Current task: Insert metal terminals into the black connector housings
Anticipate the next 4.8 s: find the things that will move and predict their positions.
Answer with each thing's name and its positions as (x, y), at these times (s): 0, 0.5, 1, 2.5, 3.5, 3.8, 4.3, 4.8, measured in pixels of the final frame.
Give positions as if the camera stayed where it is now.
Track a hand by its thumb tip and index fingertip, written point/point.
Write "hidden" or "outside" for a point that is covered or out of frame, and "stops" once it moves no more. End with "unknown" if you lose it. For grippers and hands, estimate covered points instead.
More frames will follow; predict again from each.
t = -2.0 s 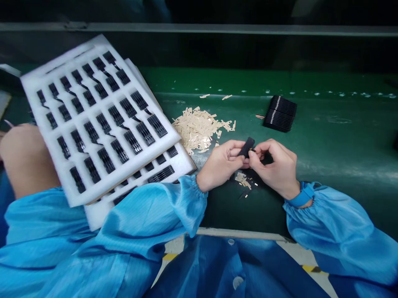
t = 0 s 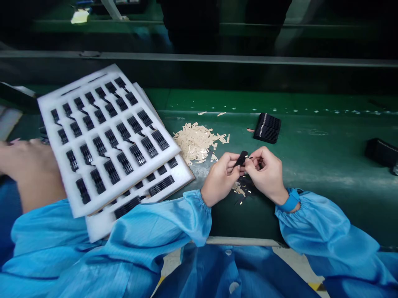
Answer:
black rectangular connector housing: (241, 160) (241, 158) (241, 157) (242, 159) (243, 159) (247, 169) (240, 158) (247, 161)
left hand: (243, 168)/(243, 159) (239, 166)/(245, 155) (243, 162)/(238, 157) (242, 161)/(238, 163) (243, 160)/(237, 163) (246, 166)/(240, 169) (239, 159)/(237, 162) (234, 155)/(241, 165)
right hand: (248, 161)/(251, 163) (247, 158)/(250, 160) (250, 156)/(252, 158) (255, 153)/(256, 153) (251, 152)/(246, 151) (255, 153)/(248, 164) (243, 160)/(241, 152) (255, 149)/(257, 151)

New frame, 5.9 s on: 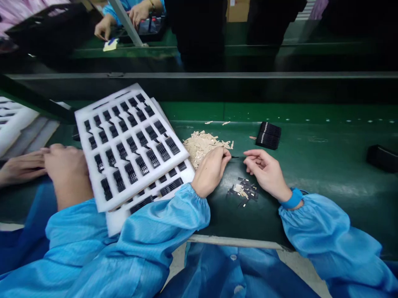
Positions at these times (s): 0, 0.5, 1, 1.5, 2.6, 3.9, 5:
thin black and gold terminal strip: (234, 157) (238, 165) (244, 163) (241, 165) (242, 167) (229, 149) (227, 153)
left hand: (228, 156)/(229, 157) (236, 163)/(236, 162) (238, 166)/(242, 162) (237, 166)/(239, 167) (239, 168)/(241, 168) (225, 152)/(226, 148) (228, 155)/(232, 153)
right hand: (246, 160)/(244, 155) (242, 166)/(241, 167) (246, 163)/(246, 164) (244, 167)/(244, 169) (245, 167)/(244, 169) (261, 149)/(257, 159) (270, 149)/(271, 137)

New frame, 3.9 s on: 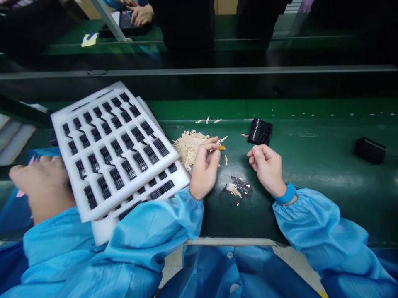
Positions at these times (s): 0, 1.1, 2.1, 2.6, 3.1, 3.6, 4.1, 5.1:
black rectangular connector housing: hidden (259, 140) (241, 145) (235, 158) (236, 158) stops
thin black and gold terminal strip: (220, 148) (218, 152) (231, 163) (242, 159) stops
left hand: (215, 151)/(217, 147) (219, 154)/(223, 151) (231, 165)/(234, 162) (234, 162)/(233, 156) (239, 164)/(238, 161) stops
right hand: (252, 146)/(248, 156) (261, 145)/(262, 134) (238, 163)/(242, 146) (240, 160)/(243, 161) stops

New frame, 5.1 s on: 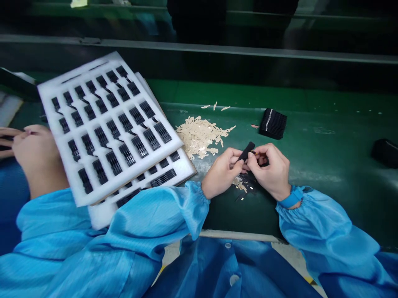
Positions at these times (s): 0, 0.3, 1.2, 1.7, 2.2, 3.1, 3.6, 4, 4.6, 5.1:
black rectangular connector housing: (246, 152) (242, 151) (244, 157) (244, 155) (240, 154) (243, 156) (244, 156) (244, 155) (245, 160) (248, 158)
left hand: (246, 161)/(246, 157) (243, 153)/(243, 148) (243, 158)/(241, 154) (247, 160)/(242, 156) (241, 158)/(241, 153) (242, 162)/(242, 157) (241, 162)/(242, 156) (246, 160)/(241, 156) (246, 157)/(244, 157) (246, 155)/(242, 157)
right hand: (252, 154)/(255, 155) (262, 148)/(265, 144) (249, 157)/(251, 159) (248, 156)/(252, 159) (251, 154)/(252, 145) (248, 158)/(250, 159) (252, 154)/(257, 145) (248, 154)/(252, 156) (249, 158)/(250, 157) (253, 152)/(255, 152)

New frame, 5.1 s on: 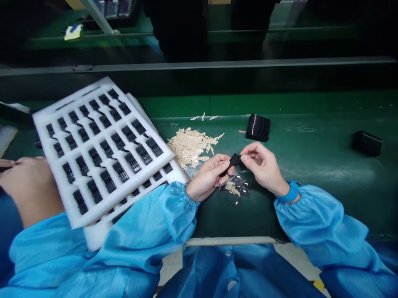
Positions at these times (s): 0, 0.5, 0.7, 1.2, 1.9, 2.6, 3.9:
black rectangular connector housing: (231, 164) (231, 164) (231, 163) (232, 172) (232, 171) (256, 102) (256, 102)
left hand: (234, 161)/(231, 162) (235, 162)/(231, 163) (234, 161)/(230, 163) (236, 165)/(234, 168) (236, 165)/(233, 168) (219, 148)/(228, 159) (222, 157)/(224, 156)
right hand: (240, 156)/(243, 156) (239, 153)/(244, 158) (240, 152)/(243, 156) (241, 157)/(237, 168) (240, 160)/(234, 165) (249, 143)/(248, 142) (238, 167)/(235, 170)

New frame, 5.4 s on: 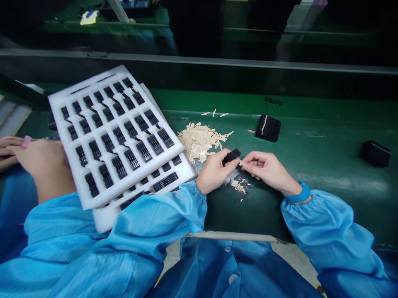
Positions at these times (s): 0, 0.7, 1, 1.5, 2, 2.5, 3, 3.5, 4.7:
black rectangular connector housing: (231, 156) (233, 159) (234, 162) (233, 161) (217, 146) (230, 156) (233, 160) (219, 148) hidden
thin black and gold terminal strip: (241, 163) (241, 164) (241, 165) (242, 164) (243, 155) (244, 157) (241, 164) (231, 148) (242, 167)
left hand: (238, 160)/(233, 164) (236, 163)/(235, 162) (232, 165)/(235, 165) (232, 164)/(233, 167) (223, 152)/(218, 156) (237, 160)/(234, 163) (236, 163)/(236, 163) (230, 150)/(226, 150) (238, 166)/(239, 162)
right hand: (241, 166)/(243, 167) (240, 166)/(243, 167) (241, 164)/(238, 164) (242, 163)/(240, 164) (245, 158)/(244, 161) (246, 160)/(245, 160) (245, 160)/(244, 163) (239, 159)/(242, 160) (244, 164)/(247, 167)

